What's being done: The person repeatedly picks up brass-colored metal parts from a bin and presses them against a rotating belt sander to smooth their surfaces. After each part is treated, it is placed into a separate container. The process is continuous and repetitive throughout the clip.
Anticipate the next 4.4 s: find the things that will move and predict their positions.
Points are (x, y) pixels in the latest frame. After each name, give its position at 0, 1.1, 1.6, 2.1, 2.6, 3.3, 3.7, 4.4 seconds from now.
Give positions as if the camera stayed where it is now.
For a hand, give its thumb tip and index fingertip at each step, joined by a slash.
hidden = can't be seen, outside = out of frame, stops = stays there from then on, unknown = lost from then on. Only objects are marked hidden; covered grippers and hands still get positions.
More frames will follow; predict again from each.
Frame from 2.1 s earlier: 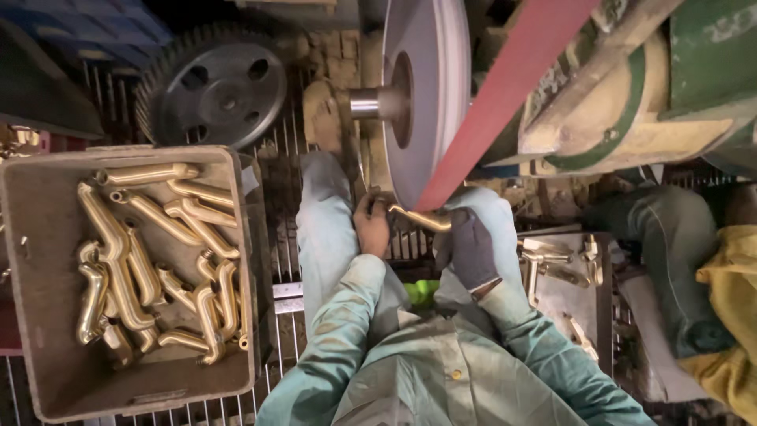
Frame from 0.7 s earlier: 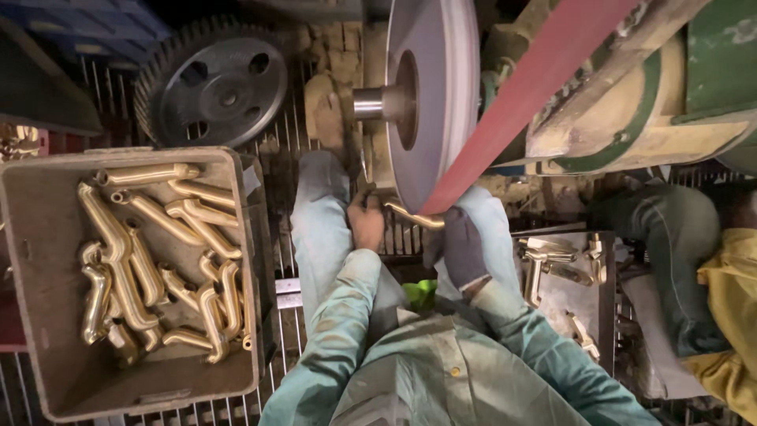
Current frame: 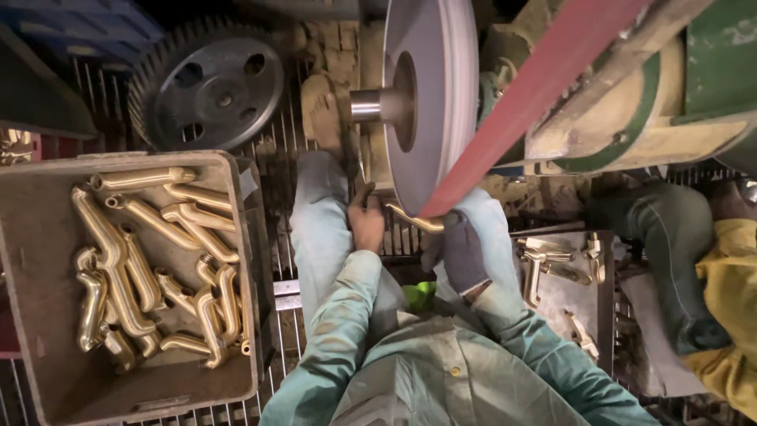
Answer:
curved brass spout: (416, 220) (446, 306) (443, 318) (409, 271) (396, 242) (395, 238) (387, 229) (402, 244)
small dark cloth pad: (375, 200) (368, 284) (356, 284) (339, 246) (336, 223) (340, 231) (339, 233) (336, 222)
left hand: (372, 196)/(374, 184) (363, 266)/(365, 233) (336, 259)/(364, 255) (321, 223)/(343, 226) (318, 206)/(343, 210) (327, 218)/(340, 210) (333, 218)/(336, 205) (318, 212)/(338, 207)
right hand: (454, 214)/(432, 228) (473, 283)/(465, 264) (466, 298)/(470, 268) (430, 262)/(438, 233) (420, 243)/(426, 226) (426, 221)/(420, 211) (407, 225)/(415, 225) (431, 241)/(436, 220)

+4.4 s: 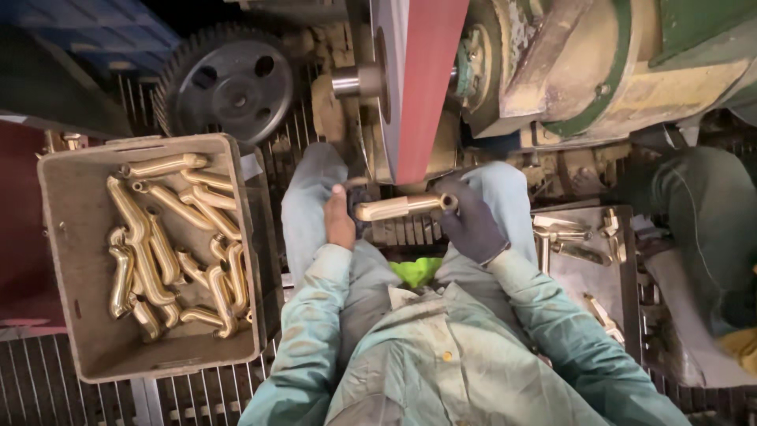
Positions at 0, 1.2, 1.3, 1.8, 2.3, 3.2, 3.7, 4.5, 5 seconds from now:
curved brass spout: (403, 207) (417, 224) (417, 237) (437, 245) (522, 231) (594, 270) stops
curved brass spout: (215, 199) (215, 199) (215, 199) (215, 199) (215, 199) (215, 199) (215, 199) (215, 199) (209, 217)
small dark cloth pad: (355, 205) (370, 214) (370, 213) (380, 217) (332, 237) (340, 238) (344, 232) (197, 198) (186, 220)
left hand: (337, 194)/(357, 191) (349, 199)/(372, 195) (347, 194)/(375, 192) (359, 196)/(381, 193) (345, 232)/(334, 217) (355, 233)/(346, 217) (350, 230)/(348, 210) (214, 187)/(191, 186) (202, 204)/(184, 207)
right hand: (438, 211)/(442, 190) (451, 240)/(455, 220) (446, 259)/(453, 235) (443, 281)/(439, 262) (518, 265)/(518, 246) (555, 273)/(573, 268) (537, 226)/(537, 218) (429, 233)/(428, 219) (428, 232)/(428, 217)

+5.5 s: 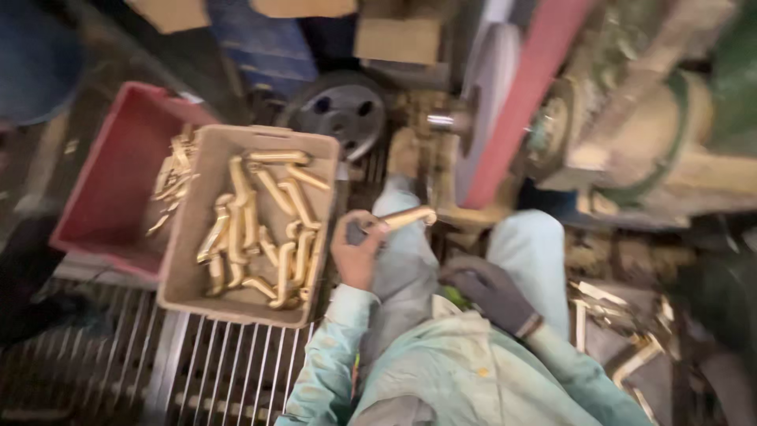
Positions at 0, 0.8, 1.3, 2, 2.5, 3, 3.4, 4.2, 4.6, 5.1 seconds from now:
curved brass spout: (403, 218) (491, 265) (476, 268) (472, 253) (471, 251) (468, 245) (466, 244) (473, 257) (476, 240) (471, 236)
small dark cloth pad: (356, 232) (430, 257) (447, 261) (450, 257) (451, 259) (448, 262) (447, 259) (442, 262) (448, 257) (450, 252)
left hand: (385, 230)/(370, 221) (452, 261)/(446, 250) (463, 249)/(473, 246) (460, 234)/(470, 235) (457, 233)/(467, 238) (450, 236)/(457, 240) (450, 233)/(457, 239) (445, 236)/(462, 239) (445, 234)/(457, 231) (445, 228)/(458, 230)
right hand: (461, 279)/(451, 274) (485, 300)/(471, 271) (476, 311)/(460, 273) (470, 290)/(465, 271) (470, 284)/(460, 268) (472, 257)/(469, 260) (470, 261)/(466, 260) (478, 287)/(485, 282) (490, 260)/(489, 252) (483, 246)/(480, 247)

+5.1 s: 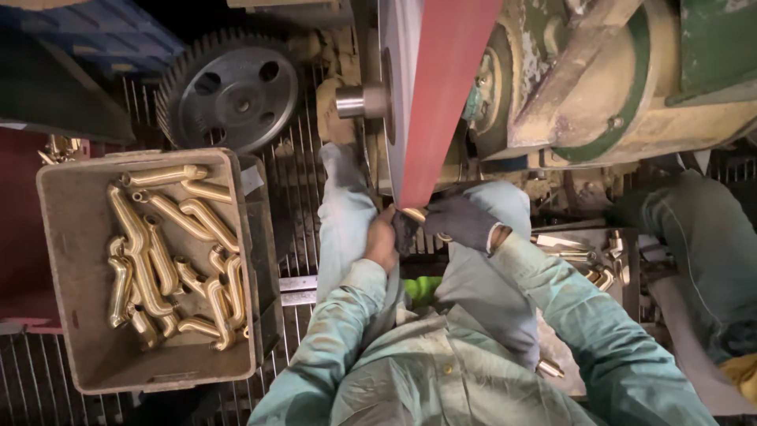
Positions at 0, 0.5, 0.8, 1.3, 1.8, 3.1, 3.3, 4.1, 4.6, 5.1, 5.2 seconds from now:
curved brass spout: (418, 218) (417, 224) (414, 225) (416, 235) (410, 233) (400, 235) (398, 237) (403, 232) (407, 240) stops
small dark cloth pad: (402, 231) (403, 237) (402, 234) (406, 244) (400, 243) (386, 235) (385, 242) (389, 234) (397, 231) stops
left hand: (392, 206)/(405, 205) (392, 214)/(409, 210) (392, 201)/(407, 200) (397, 217)/(412, 217) (396, 211)/(404, 208) (386, 219)/(394, 212) (384, 217)/(393, 214) (386, 213)/(389, 208) (398, 213)/(406, 213) stops
right hand: (432, 229)/(429, 228) (426, 251)/(429, 244) (417, 229)/(417, 228) (419, 262)/(424, 257) (411, 249)/(413, 247) (406, 238)/(389, 228) (404, 231)/(393, 233) (404, 225)/(394, 228) (403, 258)/(393, 250) (404, 260)/(398, 257) (404, 270)/(398, 264)

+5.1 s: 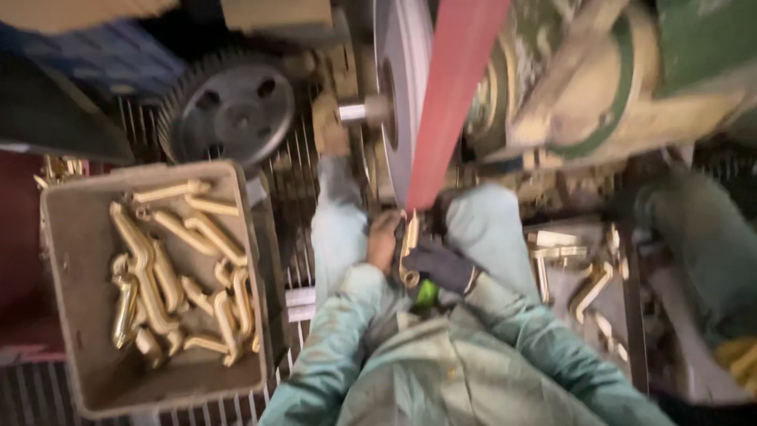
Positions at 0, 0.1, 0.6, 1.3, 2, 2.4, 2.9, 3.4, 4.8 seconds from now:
curved brass spout: (410, 244) (412, 246) (409, 243) (418, 254) (418, 250) (410, 235) (409, 240) (408, 247) (434, 236)
small dark cloth pad: (399, 234) (400, 231) (397, 241) (397, 257) (338, 275) (383, 243) (388, 235) (386, 242) (400, 239)
left hand: (395, 220)/(403, 221) (398, 218)/(406, 220) (392, 217)/(402, 216) (387, 232)/(400, 233) (354, 285)/(344, 260) (390, 238)/(391, 224) (388, 224)/(389, 219) (385, 226)/(387, 219) (393, 211)/(408, 219)
right hand: (407, 262)/(401, 259) (408, 271)/(402, 266) (403, 228)/(402, 241) (421, 293)/(416, 268) (428, 271)/(428, 244) (421, 250)/(419, 226) (408, 272)/(406, 275) (411, 274)/(407, 259) (450, 262)/(454, 234)

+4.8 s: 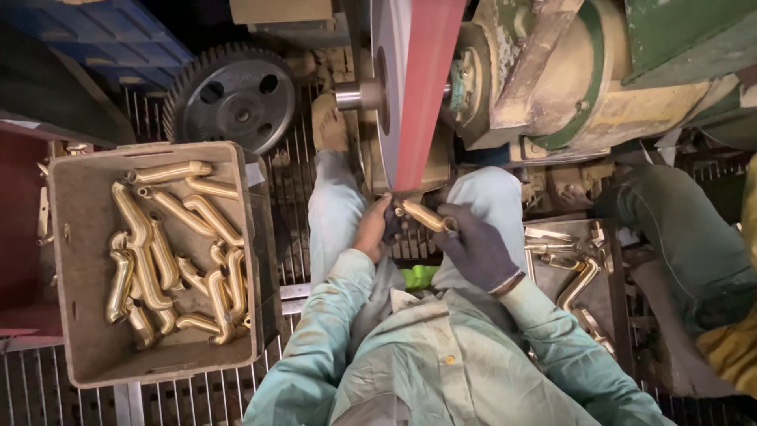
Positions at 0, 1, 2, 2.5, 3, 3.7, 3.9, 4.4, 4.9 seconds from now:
curved brass spout: (425, 217) (417, 205) (425, 202) (419, 201) (417, 200) (421, 200) (414, 200) (421, 202) (421, 198)
small dark cloth pad: (393, 222) (395, 221) (398, 214) (394, 216) (393, 213) (398, 209) (391, 211) (394, 211) (397, 205)
right hand: (438, 237)/(443, 210) (425, 208)/(431, 193) (438, 207)/(438, 197) (435, 203)/(433, 191) (429, 201)/(432, 194) (435, 203)/(436, 197) (427, 198)/(426, 201) (431, 202)/(432, 199) (432, 203)/(433, 199)

